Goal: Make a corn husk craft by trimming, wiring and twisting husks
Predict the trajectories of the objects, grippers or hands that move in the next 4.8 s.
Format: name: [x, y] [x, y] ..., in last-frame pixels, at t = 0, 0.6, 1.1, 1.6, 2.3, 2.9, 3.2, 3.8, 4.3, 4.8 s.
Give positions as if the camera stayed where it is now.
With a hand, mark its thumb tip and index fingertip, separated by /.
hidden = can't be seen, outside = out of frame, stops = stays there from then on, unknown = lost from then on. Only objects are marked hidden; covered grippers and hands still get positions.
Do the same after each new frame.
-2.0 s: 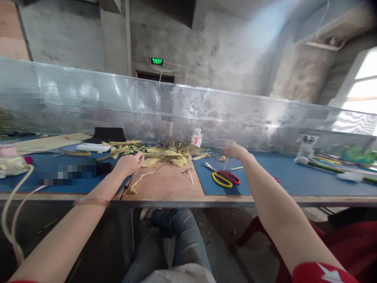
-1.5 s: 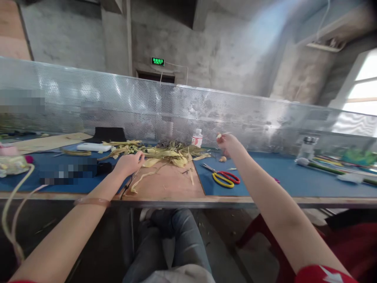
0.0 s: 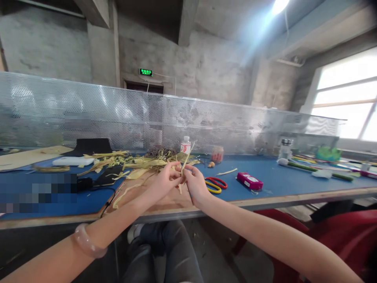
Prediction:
pale corn husk strip: [186, 161] [189, 168] [188, 170] [186, 169] [185, 171] [170, 178] [171, 179] stops
left hand: [185, 176]/[181, 164] [190, 176]/[188, 169] [189, 178]/[189, 173] [184, 181]/[185, 173] [170, 164]/[179, 181] [178, 172]/[176, 177] [176, 174]/[175, 179] [176, 173]/[177, 176] [175, 175]/[176, 177] [177, 177]/[177, 181]
right hand: [184, 169]/[179, 165] [216, 173]/[216, 172] [221, 173]/[220, 175] [181, 180]/[184, 183] [185, 178]/[181, 178] [175, 171]/[173, 173] [173, 174]/[172, 174] [175, 175]/[173, 177] [176, 173]/[174, 176] [176, 176]/[174, 180]

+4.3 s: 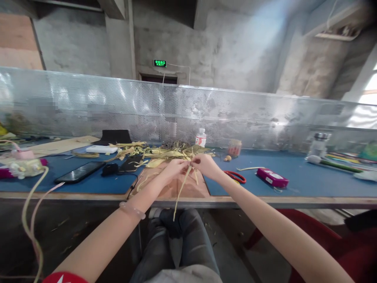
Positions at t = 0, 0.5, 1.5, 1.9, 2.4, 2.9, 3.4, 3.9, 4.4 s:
pale corn husk strip: [190, 167] [190, 168] [190, 169] [192, 170] [196, 170] [196, 169] [197, 167] [199, 167] [200, 168]
left hand: [193, 165]/[193, 167] [194, 167]/[194, 171] [193, 170]/[193, 168] [194, 173]/[195, 168] [197, 175]/[196, 167] [197, 176]/[198, 168] [197, 177]/[195, 170] [198, 173]/[198, 171] [196, 173]/[199, 173]
right hand: [192, 164]/[190, 166] [192, 166]/[191, 170] [195, 167]/[193, 168] [195, 167]/[195, 171] [200, 166]/[198, 169] [197, 168]/[199, 171] [200, 166]/[201, 166] [202, 167]/[201, 165] [203, 168]/[204, 164]

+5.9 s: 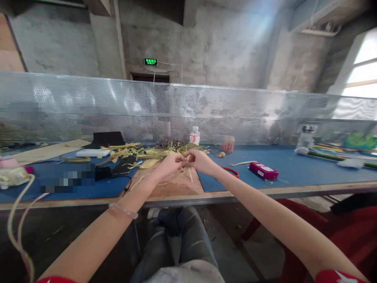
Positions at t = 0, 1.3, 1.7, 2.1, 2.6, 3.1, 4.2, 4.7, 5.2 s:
pale corn husk strip: [187, 160] [181, 157] [178, 156] [176, 155] [177, 155] [179, 156] [178, 156] [178, 156] [174, 153]
left hand: [190, 163]/[189, 166] [180, 154]/[180, 154] [177, 153]/[177, 153] [174, 150]/[174, 151] [175, 150]/[174, 150] [176, 151]/[174, 151] [176, 152]/[175, 151] [174, 151]/[173, 151] [169, 148]/[168, 148]
right hand: [186, 165]/[185, 159] [179, 160]/[181, 160] unknown

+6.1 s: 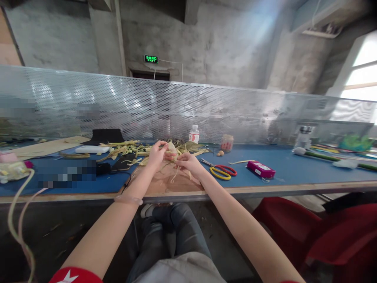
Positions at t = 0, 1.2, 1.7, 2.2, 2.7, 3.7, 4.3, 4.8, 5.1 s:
pale corn husk strip: [173, 150] [172, 150] [169, 151] [170, 151] [171, 152] [178, 162] stops
left hand: [169, 144]/[167, 145] [167, 143]/[165, 144] [164, 144]/[163, 144] [165, 145]/[165, 144] [166, 145]/[166, 145] [179, 155]/[179, 157] stops
right hand: [174, 162]/[179, 160] [176, 164]/[176, 160] [177, 167]/[174, 160] [177, 167]/[174, 163] [176, 165]/[177, 162] [180, 155]/[176, 155] stops

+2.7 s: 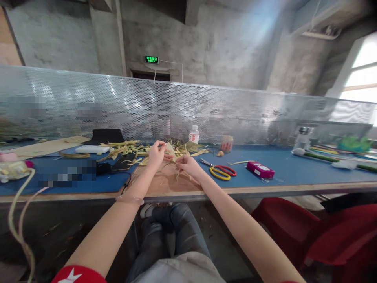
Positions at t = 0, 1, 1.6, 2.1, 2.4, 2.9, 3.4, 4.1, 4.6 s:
pale corn husk strip: [171, 152] [178, 162] [177, 162] [178, 161] stops
left hand: [166, 145]/[166, 145] [180, 155]/[179, 157] stops
right hand: [176, 165]/[177, 162] [180, 155]/[176, 156] [181, 156]/[176, 156] stops

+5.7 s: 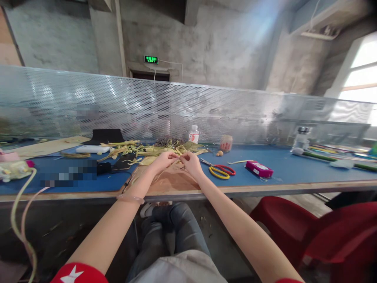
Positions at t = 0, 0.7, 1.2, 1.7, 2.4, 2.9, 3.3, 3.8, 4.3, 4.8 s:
right hand: [182, 158]/[181, 159] [183, 156]/[181, 155] [185, 155]/[183, 154] [185, 156]/[183, 154] [185, 156]/[184, 151] [184, 158]/[180, 158] [184, 158]/[181, 157] [181, 158]/[179, 158] [183, 159]/[180, 159] [187, 155]/[184, 155]

